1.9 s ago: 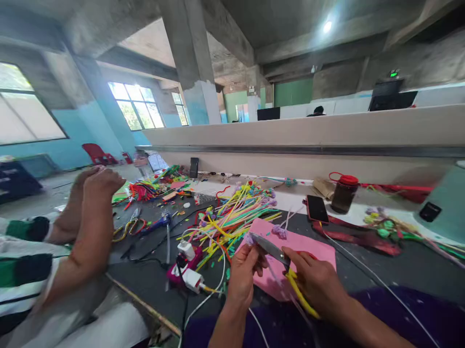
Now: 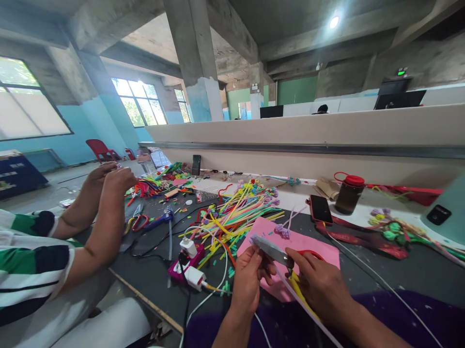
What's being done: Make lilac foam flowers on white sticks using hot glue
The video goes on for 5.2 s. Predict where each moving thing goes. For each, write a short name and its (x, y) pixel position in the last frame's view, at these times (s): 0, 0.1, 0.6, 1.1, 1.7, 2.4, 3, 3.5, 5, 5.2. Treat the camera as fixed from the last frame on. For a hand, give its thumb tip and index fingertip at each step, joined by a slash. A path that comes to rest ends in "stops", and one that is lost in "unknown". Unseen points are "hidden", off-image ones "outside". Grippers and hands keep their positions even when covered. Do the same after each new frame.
scissors with red and yellow handles: (290, 264) (290, 264) (294, 263) (305, 259) (297, 265) (297, 265) (301, 264) (304, 264) (320, 245) (319, 243)
lilac flower on a long pale stem: (255, 246) (255, 246) (257, 241) (264, 247) (261, 247) (259, 247) (257, 246) (267, 252) (285, 259) (286, 257)
left hand: (264, 248)/(267, 252) (264, 249)/(268, 253) (265, 249)/(269, 252) (268, 255)/(273, 257) (268, 255)/(272, 262) (268, 255)/(272, 261) (263, 252)/(268, 256) (274, 261)/(278, 268) (289, 269)/(287, 271) (288, 267)/(286, 271)
right hand: (298, 273)/(287, 251) (298, 273)/(287, 251) (296, 274)/(289, 250) (299, 273)/(291, 246) (294, 281)/(289, 252) (294, 282)/(287, 253) (295, 277)/(290, 250) (289, 286)/(286, 258) (303, 257)/(303, 236) (303, 260)/(300, 233)

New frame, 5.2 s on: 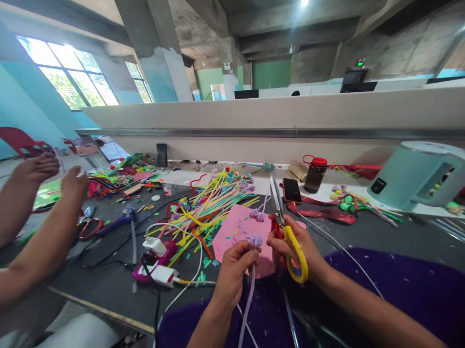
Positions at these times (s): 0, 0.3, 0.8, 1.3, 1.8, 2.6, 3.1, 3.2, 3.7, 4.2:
scissors with red and yellow handles: (283, 226) (317, 238) (382, 278) stops
lilac flower on a long pale stem: (256, 243) (261, 245) (267, 250) (272, 256) stops
left hand: (258, 252)/(257, 255) (260, 253)/(260, 256) (263, 254)/(264, 260) (268, 259)/(268, 261) (264, 256)/(266, 256) (268, 258)/(270, 257) (266, 258)/(269, 260) (266, 258)/(269, 260) (267, 259)/(269, 261) (264, 251)/(267, 254)
right hand: (271, 243)/(269, 218) (323, 252)/(313, 232) (398, 288)/(384, 272) (273, 270)/(265, 238) (265, 266)/(260, 245) (271, 260)/(262, 248) (270, 263)/(260, 249) (269, 262)/(263, 249) (269, 262)/(266, 255) (273, 257)/(269, 250)

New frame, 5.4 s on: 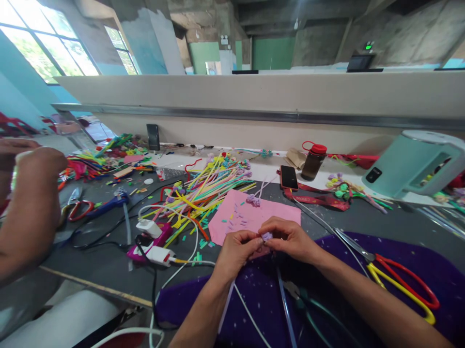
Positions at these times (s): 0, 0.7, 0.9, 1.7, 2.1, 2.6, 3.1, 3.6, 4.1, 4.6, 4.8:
left hand: (264, 239)/(263, 246) (262, 239)/(263, 243) (263, 240)/(264, 242) (266, 240)/(265, 244) (258, 234)/(259, 236) (260, 237)/(258, 239) (260, 237)/(260, 241) (260, 239)/(262, 248) (261, 241)/(263, 248) (263, 236)/(268, 247) (264, 235)/(270, 247)
right hand: (266, 244)/(259, 236) (265, 250)/(259, 229) (265, 244)/(260, 234) (267, 246)/(259, 237) (267, 249)/(261, 223) (266, 254)/(260, 226) (266, 253)/(259, 224) (271, 232)/(260, 227) (271, 231)/(261, 228) (267, 241)/(260, 228) (268, 236)/(261, 228)

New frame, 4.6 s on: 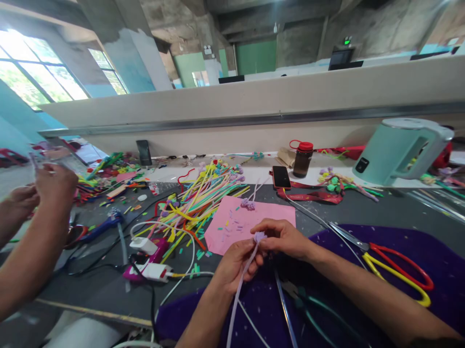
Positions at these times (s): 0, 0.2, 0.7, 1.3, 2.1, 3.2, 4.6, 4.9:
left hand: (255, 241)/(262, 251) (257, 240)/(264, 251) (255, 240)/(258, 248) (258, 242)/(257, 252) (254, 237)/(266, 250) (259, 242)/(260, 253) (256, 245)/(258, 251) (260, 250)/(255, 248)
right hand: (259, 245)/(251, 233) (259, 240)/(253, 233) (264, 223)/(255, 229) (261, 232)/(251, 230) (259, 236)/(254, 237) (260, 237)/(252, 234) (257, 251)/(251, 235) (256, 253)/(252, 241)

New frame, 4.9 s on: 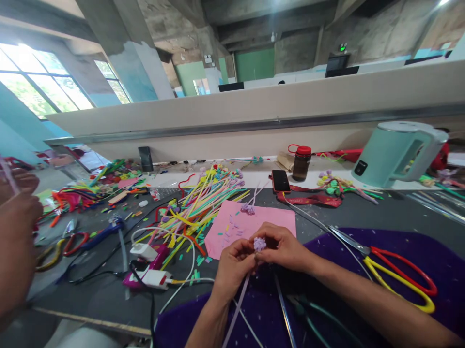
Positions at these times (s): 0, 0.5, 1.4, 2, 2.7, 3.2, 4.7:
lilac flower on a long pale stem: (259, 245) (246, 241) (253, 247) (260, 253) (237, 232) (245, 240) (243, 236)
left hand: (260, 254)/(255, 253) (250, 246)/(249, 251) (255, 251)/(255, 254) (259, 255)/(260, 257) (241, 239)/(242, 242) (246, 245)/(249, 251) (250, 243)/(246, 243)
right hand: (256, 258)/(252, 245) (258, 254)/(250, 233) (264, 235)/(257, 234) (260, 246)/(255, 245) (280, 221)/(273, 222) (273, 238)/(270, 244) (250, 261)/(254, 269)

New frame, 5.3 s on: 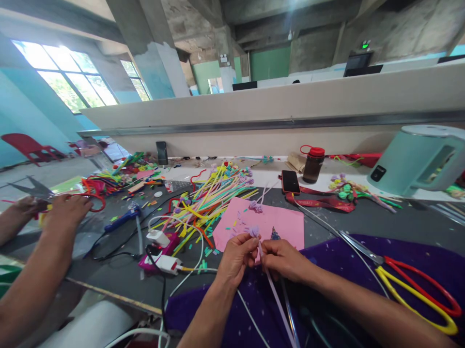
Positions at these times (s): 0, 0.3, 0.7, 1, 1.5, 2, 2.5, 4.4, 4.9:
lilac flower on a long pale stem: (255, 234) (254, 235) (253, 234) (259, 230) (251, 241) (251, 241) (253, 239) (247, 225) (250, 227)
left hand: (259, 239)/(259, 241) (259, 239)/(258, 245) (259, 238)/(255, 243) (262, 242)/(264, 242) (258, 250)/(254, 229) (259, 249)/(254, 229) (259, 245)/(260, 242) (250, 232)/(251, 234) (258, 240)/(255, 236)
right hand: (263, 262)/(262, 264) (265, 262)/(265, 266) (262, 259)/(263, 264) (259, 246)/(262, 255) (261, 253)/(263, 258) (260, 254)/(260, 258) (260, 257)/(261, 258) unknown

